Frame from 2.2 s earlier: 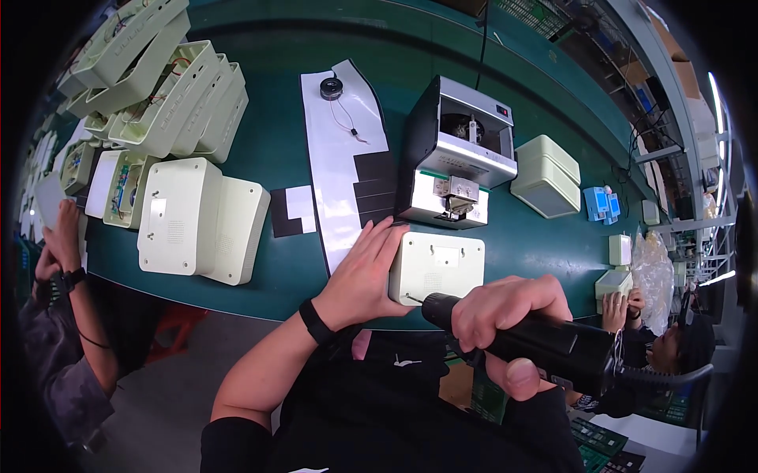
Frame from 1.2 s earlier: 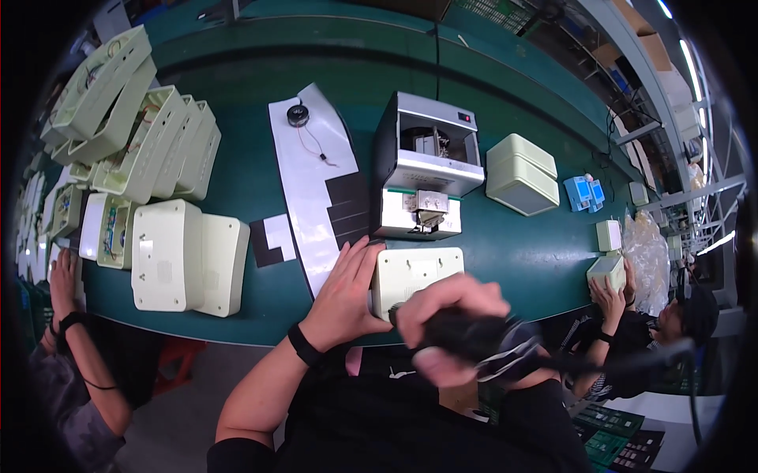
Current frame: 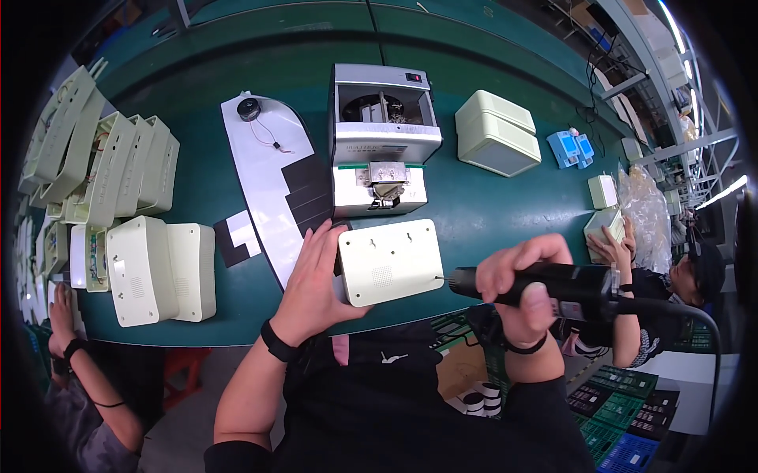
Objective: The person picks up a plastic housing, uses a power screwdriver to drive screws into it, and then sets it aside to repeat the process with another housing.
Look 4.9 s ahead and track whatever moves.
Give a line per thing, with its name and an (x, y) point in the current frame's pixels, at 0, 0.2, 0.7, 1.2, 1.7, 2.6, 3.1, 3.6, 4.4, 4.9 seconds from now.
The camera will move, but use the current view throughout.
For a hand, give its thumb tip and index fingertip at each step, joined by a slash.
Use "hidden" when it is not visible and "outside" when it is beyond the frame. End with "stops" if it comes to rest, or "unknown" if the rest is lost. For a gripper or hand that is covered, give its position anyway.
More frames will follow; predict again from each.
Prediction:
black power screwdriver: (539, 286) (527, 284) (521, 265) (518, 270) (518, 270) (527, 273) (526, 282) stops
right hand: (534, 290)/(525, 257) (514, 289)/(511, 258) (499, 273)/(499, 243) (484, 275)/(491, 249) (478, 275)/(491, 250) (495, 281)/(495, 251) (491, 288)/(496, 253) (497, 286)/(497, 255) (498, 289)/(498, 254) (492, 286)/(494, 251)

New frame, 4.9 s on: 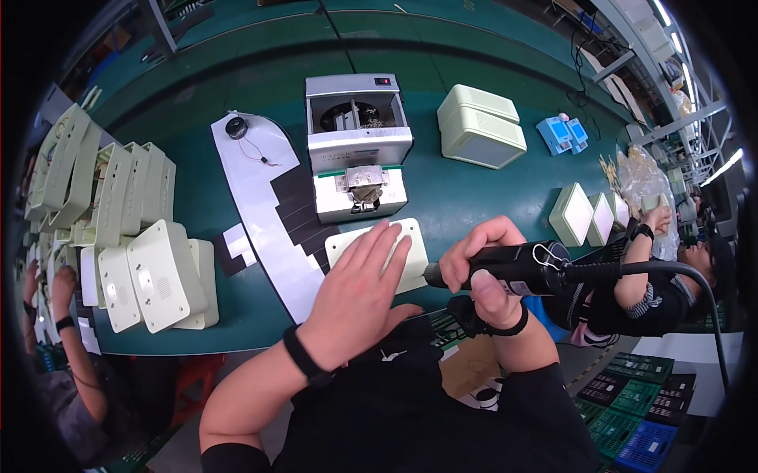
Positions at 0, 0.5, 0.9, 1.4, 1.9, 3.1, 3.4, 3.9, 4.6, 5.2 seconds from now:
black power screwdriver: (502, 268) (610, 272) (601, 281) (576, 284) (499, 280) (576, 307) (584, 321) (554, 315) (497, 278) (531, 258)
pale green plastic housing: (377, 258) (401, 274) (428, 268) (394, 266) (372, 267) (433, 279) (456, 241) (496, 153) (435, 147) (435, 147)
pale green plastic housing: (165, 274) (165, 274) (165, 274) (165, 274) (165, 274) (165, 274) (165, 274) (165, 274) (164, 273) (329, 280)
left hand: (409, 315)/(410, 242) (399, 279)/(378, 203) (407, 290)/(408, 216) (402, 297)/(414, 233) (415, 293)/(415, 234) (400, 301)/(405, 242) (418, 273)/(432, 219) (478, 205)/(493, 163) (215, 296)/(167, 284) (315, 339)/(318, 314)
right hand: (468, 279)/(472, 244) (662, 272)/(641, 243) (632, 271)/(609, 252) (596, 277)/(569, 249) (468, 284)/(472, 250) (600, 302)/(581, 280) (596, 320)/(585, 300) (559, 313)/(557, 294) (511, 267)/(496, 249) (546, 247)/(530, 227)

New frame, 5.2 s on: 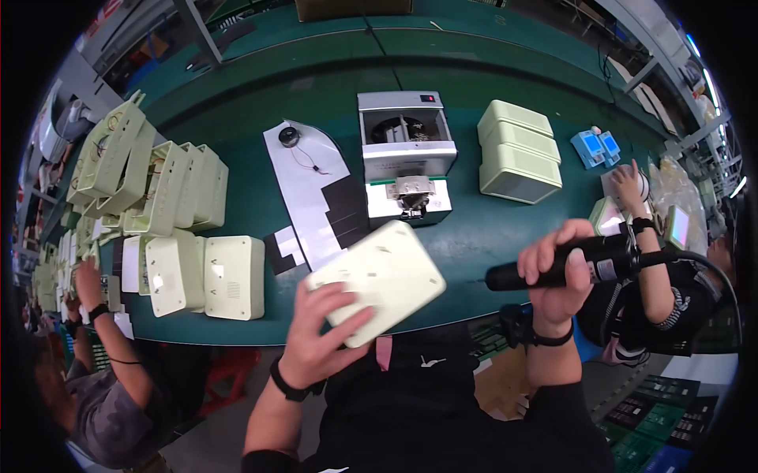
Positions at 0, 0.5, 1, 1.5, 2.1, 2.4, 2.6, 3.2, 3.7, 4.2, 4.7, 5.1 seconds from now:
black power screwdriver: (563, 263) (498, 139) (527, 196) (500, 201) (506, 159) (457, 166) (427, 198) (394, 217) (491, 147) (476, 214) (452, 230) (475, 216)
pale green plastic housing: (377, 283) (416, 277) (410, 275) (412, 275) (411, 273) (408, 272) (405, 275) (401, 277) (407, 272) stops
left hand: (358, 338)/(365, 312) (394, 310)/(376, 240) (391, 311)/(362, 244) (392, 314)/(375, 248) (394, 311)/(368, 242) (400, 312)/(368, 239) stops
right hand: (576, 252)/(562, 234) (472, 116)/(468, 116) (518, 175)/(509, 164) (473, 193)/(477, 185) (478, 137)/(475, 129) (430, 152)/(430, 146) (381, 201)/(387, 181) (342, 230)/(354, 208) (472, 124)/(468, 115) (458, 204)/(454, 183) (419, 237)/(429, 214) (449, 214)/(451, 187)

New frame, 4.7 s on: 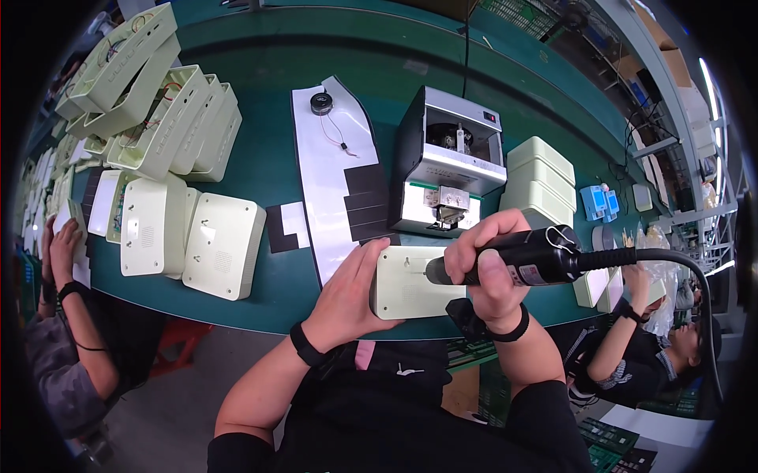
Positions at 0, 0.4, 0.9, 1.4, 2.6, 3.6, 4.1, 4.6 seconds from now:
black power screwdriver: (507, 260) (541, 256) (542, 262) (453, 337) (574, 284) (544, 322) (545, 320) (573, 339)
right hand: (480, 260)/(482, 236) (523, 249)/(519, 220) (542, 250)/(527, 220) (403, 360)/(422, 310) (596, 266)/(573, 246) (518, 328)/(522, 298) (521, 327)/(524, 295) unknown

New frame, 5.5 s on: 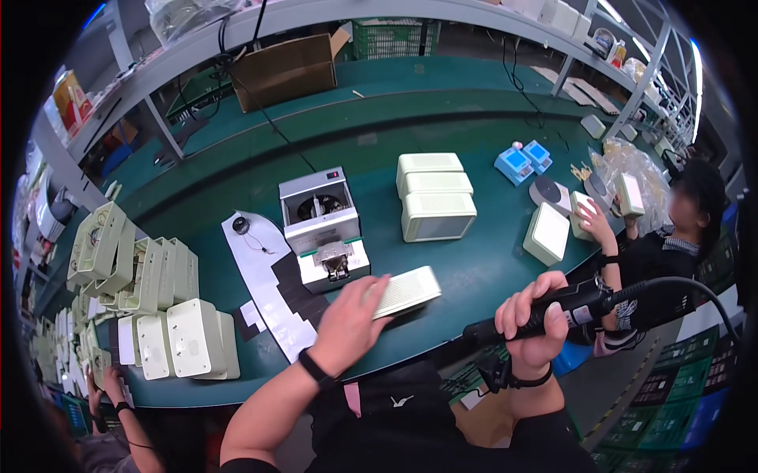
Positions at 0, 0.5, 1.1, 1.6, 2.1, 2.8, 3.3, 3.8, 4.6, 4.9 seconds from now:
black power screwdriver: (541, 312) (510, 314) (427, 291) (370, 208) (367, 213) (375, 246) (377, 255) (366, 220) (298, 272) (318, 264)
pale green plastic housing: (400, 293) (418, 242) (418, 242) (418, 242) (418, 242) (418, 242) (418, 242) hidden hidden hidden
pale green plastic housing: (195, 337) (195, 337) (205, 337) (346, 331) (347, 328) (345, 327) (346, 328) (348, 326) (342, 327) (356, 321)
left hand: (390, 317)/(385, 274) (358, 302)/(337, 269) (235, 367)/(192, 353) (336, 374)/(322, 328) (338, 366)/(299, 312) (345, 364)/(300, 310) (345, 363)/(301, 311) (347, 362)/(303, 307) (351, 354)/(306, 304) (362, 345)/(317, 297)
right hand: (555, 307)/(539, 289) (528, 313)/(515, 290) (433, 278)/(426, 264) (353, 197)/(352, 189) (345, 196)/(347, 199) (362, 237)/(363, 225) (355, 257)/(364, 245) (345, 210)/(348, 199) (275, 283)/(284, 263) (304, 257)/(308, 245)

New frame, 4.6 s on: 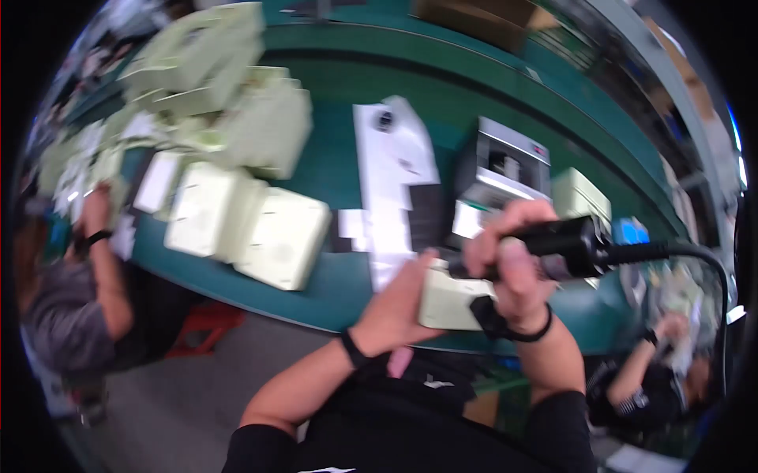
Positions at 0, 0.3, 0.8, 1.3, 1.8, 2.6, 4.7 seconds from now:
black power screwdriver: (533, 251) (509, 236) (503, 239) (623, 237) (592, 265) (547, 288) (597, 240)
left hand: (447, 326)/(435, 252) (458, 321)/(451, 251) (458, 324)/(457, 258) (446, 328)/(446, 259) stops
right hand: (501, 244)/(507, 223) (503, 219)/(509, 208) (503, 218)/(507, 212) (622, 215)/(612, 201) (589, 253)/(577, 235) (516, 286)/(525, 263) (609, 224)/(596, 208)

